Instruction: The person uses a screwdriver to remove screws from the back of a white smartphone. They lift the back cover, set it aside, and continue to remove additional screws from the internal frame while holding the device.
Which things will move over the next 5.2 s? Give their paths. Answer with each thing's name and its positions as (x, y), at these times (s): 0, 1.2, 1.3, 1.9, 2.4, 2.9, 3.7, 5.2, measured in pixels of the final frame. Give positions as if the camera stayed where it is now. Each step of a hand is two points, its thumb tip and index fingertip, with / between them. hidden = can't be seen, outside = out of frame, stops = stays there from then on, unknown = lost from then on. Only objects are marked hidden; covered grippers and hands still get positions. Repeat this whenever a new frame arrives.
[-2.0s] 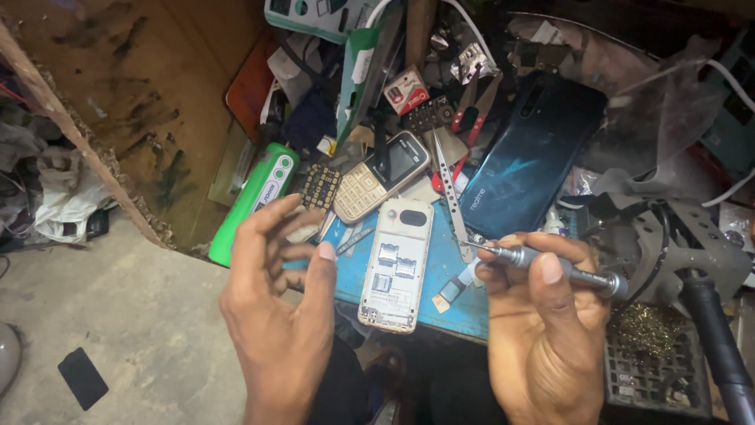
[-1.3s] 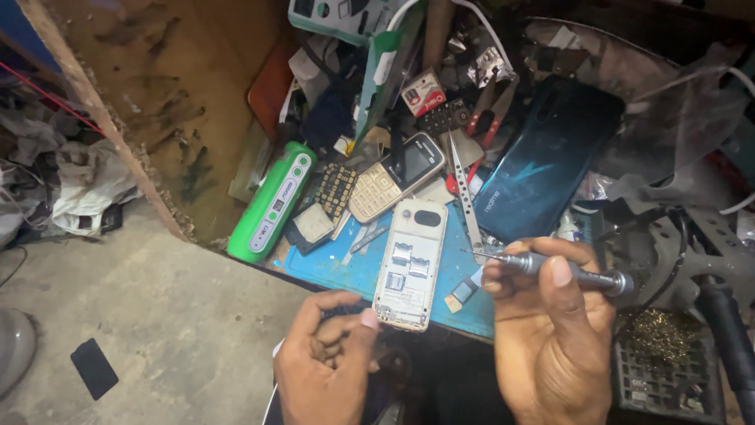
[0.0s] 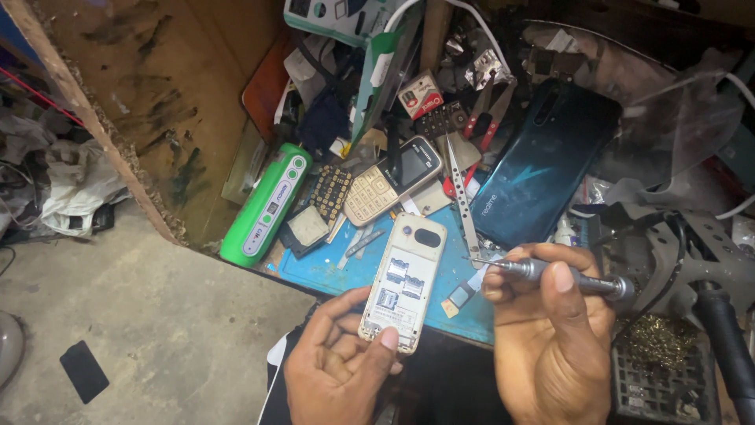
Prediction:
white phone with exposed back: (405, 282) (411, 282) (415, 282) (407, 281) (411, 276) (376, 291) (427, 299) (417, 301)
silver precision screwdriver: (558, 276) (566, 275) (567, 275) (560, 276) (531, 287) (539, 283) (565, 283) (503, 271)
left hand: (389, 335)/(364, 287) (387, 339)/(367, 301) (387, 339)/(368, 303) (390, 341)/(368, 294) (384, 332)/(366, 295) (307, 282)/(304, 256) (407, 256)/(406, 223) (411, 262)/(410, 229)
right hand: (564, 272)/(543, 255) (578, 273)/(558, 253) (576, 273)/(557, 253) (564, 275)/(548, 254) (508, 284)/(501, 272) (527, 283)/(516, 264) (538, 269)/(538, 262) (457, 258)/(469, 243)

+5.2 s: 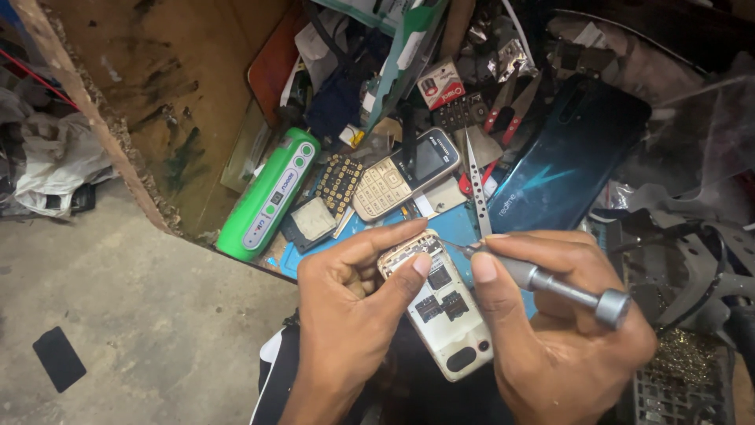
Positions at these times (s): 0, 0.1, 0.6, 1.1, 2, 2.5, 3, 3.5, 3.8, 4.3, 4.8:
white phone with exposed back: (436, 305) (437, 304) (441, 305) (447, 315) (450, 323) (450, 318) (452, 320) (449, 322) (452, 324) (452, 321) (450, 327)
silver precision screwdriver: (533, 276) (530, 275) (516, 233) (496, 215) (476, 210) (480, 207) (477, 203) (480, 210) (486, 207) (474, 196) (477, 208)
left hand: (427, 260)/(425, 225) (428, 260)/(426, 224) (429, 257)/(429, 225) (431, 261)/(429, 232) (430, 262)/(434, 228) (458, 239)/(458, 204) (460, 231)/(455, 211) (460, 235)/(453, 215) (465, 235)/(455, 208) (457, 233)/(453, 199) (460, 229)/(461, 213)
right hand: (482, 260)/(497, 244) (475, 257)/(494, 236) (465, 239)/(469, 209) (450, 221)/(500, 150) (481, 192)/(489, 143) (484, 191)/(499, 145) (466, 203)/(485, 144) (489, 202)/(493, 155) (492, 199)/(520, 149) (468, 202)/(498, 155) (474, 203)/(501, 155)

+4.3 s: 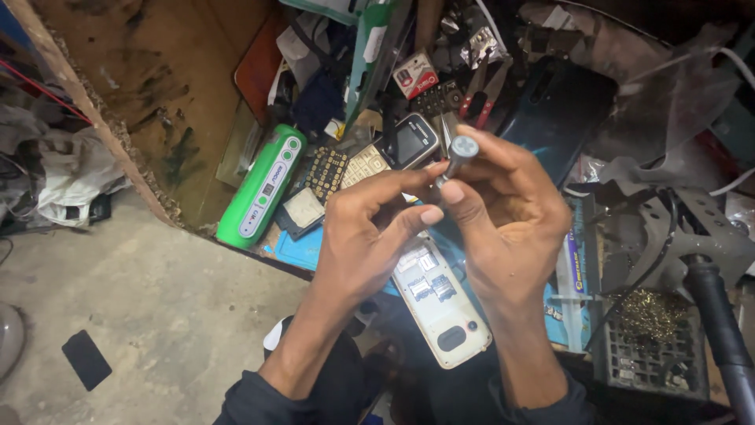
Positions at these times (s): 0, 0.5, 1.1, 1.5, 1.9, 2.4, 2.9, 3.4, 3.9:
silver precision screwdriver: (446, 177) (446, 187) (450, 185) (448, 184) (445, 183) (444, 184) (441, 186) stops
left hand: (434, 213)/(431, 183) (435, 209)/(437, 195) (437, 210)/(430, 198) (438, 210)/(433, 202) (434, 208)/(428, 188) (434, 213)/(429, 191) (428, 214)/(421, 194) (439, 211)/(430, 183) (443, 212)/(425, 194)
right hand: (440, 183)/(466, 138) (442, 182)/(464, 137) (445, 184)/(466, 139) (443, 189)/(462, 140) (451, 193)/(464, 136) (472, 186)/(463, 141) (437, 271)/(459, 136) (423, 303)/(444, 131) (535, 211)/(535, 231)

